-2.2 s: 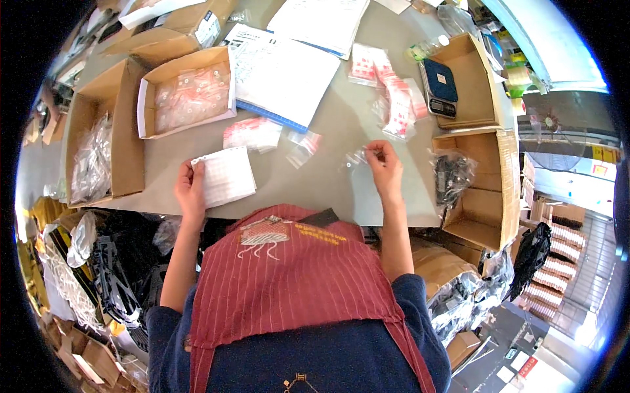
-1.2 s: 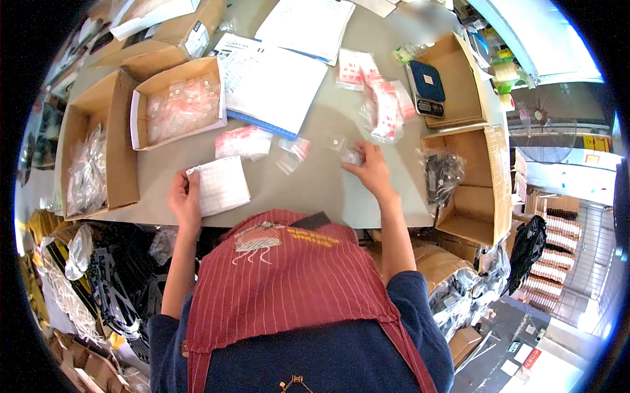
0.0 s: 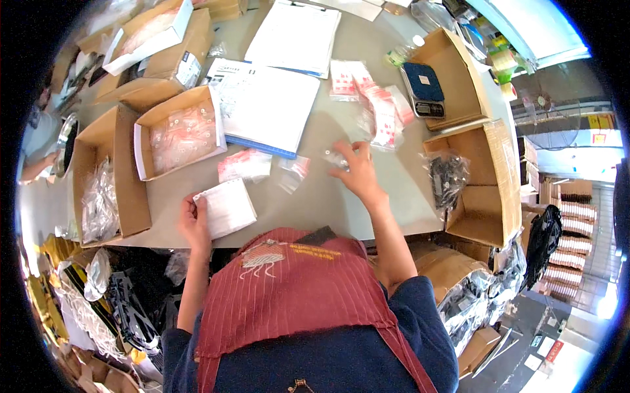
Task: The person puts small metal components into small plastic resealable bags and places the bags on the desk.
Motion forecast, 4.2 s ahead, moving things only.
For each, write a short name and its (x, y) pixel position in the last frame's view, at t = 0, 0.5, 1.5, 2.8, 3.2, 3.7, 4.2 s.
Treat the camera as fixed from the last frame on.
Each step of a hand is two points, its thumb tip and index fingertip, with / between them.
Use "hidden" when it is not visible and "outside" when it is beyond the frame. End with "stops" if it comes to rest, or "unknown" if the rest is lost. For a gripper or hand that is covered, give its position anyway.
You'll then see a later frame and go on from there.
white sticker label sheet: (227, 207) (232, 207) (237, 205) (254, 212) (252, 211) (246, 211) (239, 214)
small clear zip bag with metal part: (334, 157) (316, 152) hidden hidden hidden hidden hidden
small clear zip bag with metal part: (339, 162) (322, 153) hidden hidden hidden hidden hidden
small clear zip bag with red seal: hidden hidden hidden (326, 164) (383, 166) stops
small clear zip bag with red seal: (293, 174) (293, 174) (293, 174) (293, 174) (295, 161) (296, 187) (294, 199)
left hand: (201, 200)/(201, 195) (206, 200)/(204, 196) (216, 197)/(211, 192) (222, 205)/(225, 198) (219, 204)/(223, 196) (216, 204)/(219, 197) (207, 209)/(210, 202)
right hand: (334, 171)/(340, 148) (330, 154)/(329, 149) (185, 152)/(166, 144) (334, 185)/(325, 175) (298, 163)/(306, 154) (291, 174)/(297, 172) (297, 189)/(302, 180)

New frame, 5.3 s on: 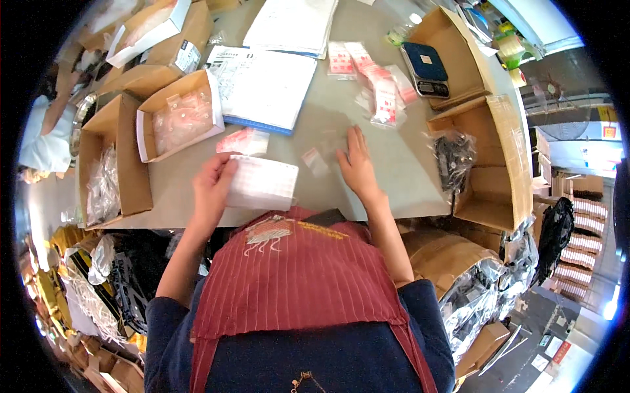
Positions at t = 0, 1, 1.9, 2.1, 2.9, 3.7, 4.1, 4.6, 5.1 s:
white sticker label sheet: (263, 183) (262, 172) (251, 176) (249, 177) (245, 179) (232, 192) (248, 199) (254, 186) (220, 190)
small clear zip bag with red seal: (385, 145) (385, 145) (385, 145) (385, 145) (350, 132) (332, 150) (332, 150) (339, 144) (345, 139)
left hand: (233, 163)/(235, 157) (236, 142)/(239, 143) (222, 150)/(227, 150) (220, 152)/(224, 151) (215, 156)/(220, 157) (215, 165)/(222, 165) (228, 163)/(236, 167) (219, 164)/(226, 167) (186, 175)/(195, 176)
right hand: (341, 153)/(354, 132) (339, 139)/(340, 132) (334, 148)/(334, 139) (338, 142)/(338, 130) (353, 135)/(358, 127) (223, 163)/(217, 154) (246, 169)/(238, 160) (301, 144)/(301, 138) (350, 140)/(354, 134)

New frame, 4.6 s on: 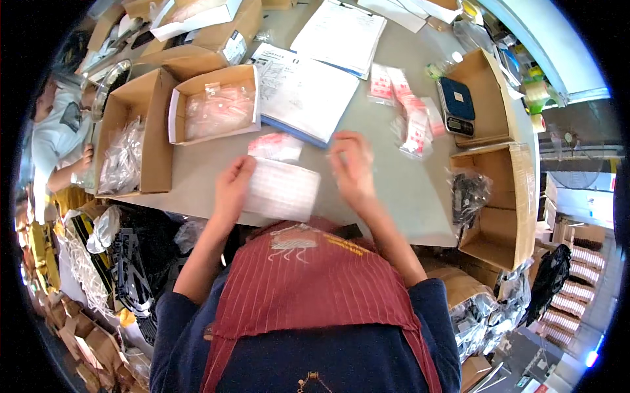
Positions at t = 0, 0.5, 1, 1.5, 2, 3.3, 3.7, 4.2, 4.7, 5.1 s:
white sticker label sheet: (282, 190) (246, 187) (251, 193) (260, 201) (260, 205) (236, 207) (239, 203) (242, 201) stops
shallow white cardboard box of small bags: (215, 105) (215, 105) (215, 105) (215, 105) (215, 105) (215, 106) (225, 105) (169, 83) (127, 113) (124, 108)
small clear zip bag with red seal: (369, 164) (373, 160) (240, 101) hidden hidden hidden hidden hidden hidden hidden
left hand: (251, 161)/(257, 165) (214, 165)/(223, 168) (218, 172)/(224, 173) (249, 182)/(251, 177) (247, 185)/(249, 183) (220, 191)/(220, 187) (225, 188)/(226, 184) (228, 187)/(227, 184) stops
right hand: (336, 159)/(337, 153) (377, 162)/(382, 157) (244, 112)/(250, 100) (281, 180)/(282, 175) (282, 185)/(278, 180) (245, 126)/(254, 117) (261, 131)/(267, 124) (187, 105)/(193, 101) (140, 124)/(147, 120) (137, 120)/(141, 110)

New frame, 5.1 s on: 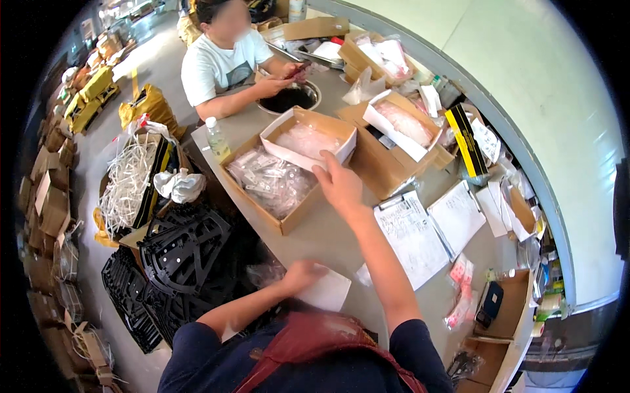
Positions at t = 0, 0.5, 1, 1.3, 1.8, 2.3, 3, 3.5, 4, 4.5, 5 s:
white sticker label sheet: (326, 288) (319, 287) (319, 282) (321, 281) (342, 298) (367, 308) (365, 310) (367, 311) (370, 310) (380, 311) (383, 307)
small clear zip bag with red seal: (405, 319) (405, 319) (404, 318) (406, 321) (406, 318) (424, 325) (432, 322) (443, 322) stops
left hand: (326, 273)/(322, 266) (320, 268)/(318, 267) (320, 264)/(318, 262) (321, 263)/(319, 262) (344, 280)/(342, 278) (368, 291)/(367, 288) (369, 295)/(366, 294) (368, 298)/(366, 292) (369, 299)/(369, 290) (372, 306)/(375, 295) (377, 297)/(381, 288)
right hand: (321, 170)/(327, 164) (417, 303)/(419, 295) (403, 316)/(405, 310) (401, 313)/(405, 306) (398, 314)/(397, 303) (399, 313)/(404, 303) (414, 311)/(416, 308) (412, 305)/(422, 300) (398, 308)/(403, 301) stops

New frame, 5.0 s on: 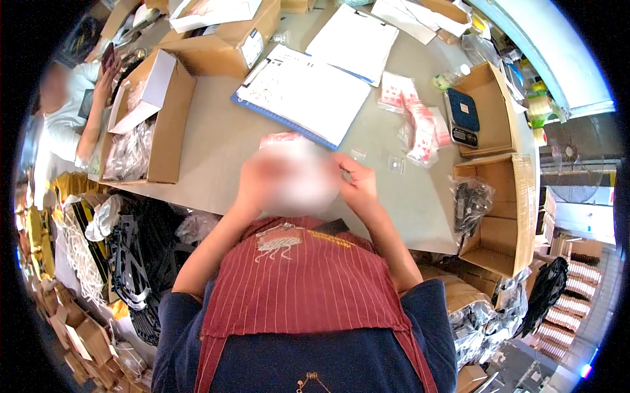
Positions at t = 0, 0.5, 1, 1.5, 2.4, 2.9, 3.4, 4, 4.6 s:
white sticker label sheet: (303, 183) (297, 180) (268, 187) (251, 182) (258, 191) (264, 188) (264, 188) (265, 186) (256, 194)
small clear zip bag with red seal: (357, 157) (347, 162) (339, 166) (361, 157) hidden hidden hidden hidden hidden
left hand: (290, 175)/(290, 162) (279, 163)/(281, 161) (254, 167)/(256, 169) (231, 167)/(234, 168) (241, 179)/(239, 178) (248, 174)/(246, 174) (252, 173)/(249, 169) (251, 173)/(248, 174) (245, 175)/(246, 172)
right hand: (325, 175)/(324, 165) (329, 169)/(331, 165) (343, 169)/(348, 157) (377, 168)/(396, 152) (200, 134)/(210, 132) (100, 106)/(110, 99) (134, 150)/(117, 155) (152, 90)/(143, 88) (260, 168)/(258, 164)

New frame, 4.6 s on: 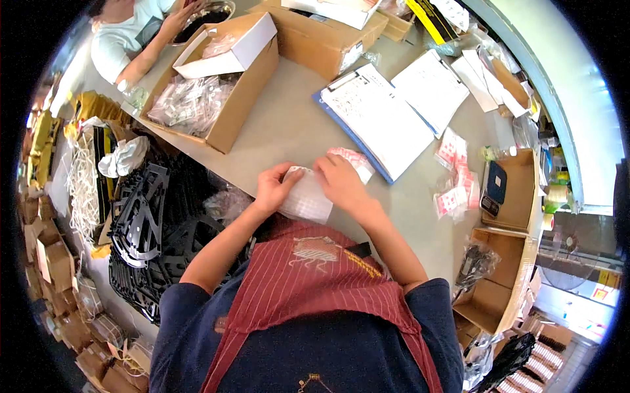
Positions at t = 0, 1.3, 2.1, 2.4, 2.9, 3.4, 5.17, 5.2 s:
white sticker label sheet: (306, 196) (307, 186) (305, 156) (281, 158) (290, 157) hidden (290, 155) (290, 155)
small clear zip bag with metal part: hidden (391, 179) (401, 206) (400, 210) (402, 214) (399, 221) hidden hidden
left hand: (300, 174)/(301, 172) (296, 164)/(299, 162) (294, 130)/(304, 125) (266, 142)/(275, 139) (271, 140)/(275, 137) unknown
right hand: (320, 175)/(320, 169) (395, 181)/(397, 181) (399, 223)/(399, 216) (406, 215)/(406, 216) (404, 216)/(409, 208) (401, 225)/(402, 224) (397, 215)/(397, 209) (397, 211)/(397, 205)

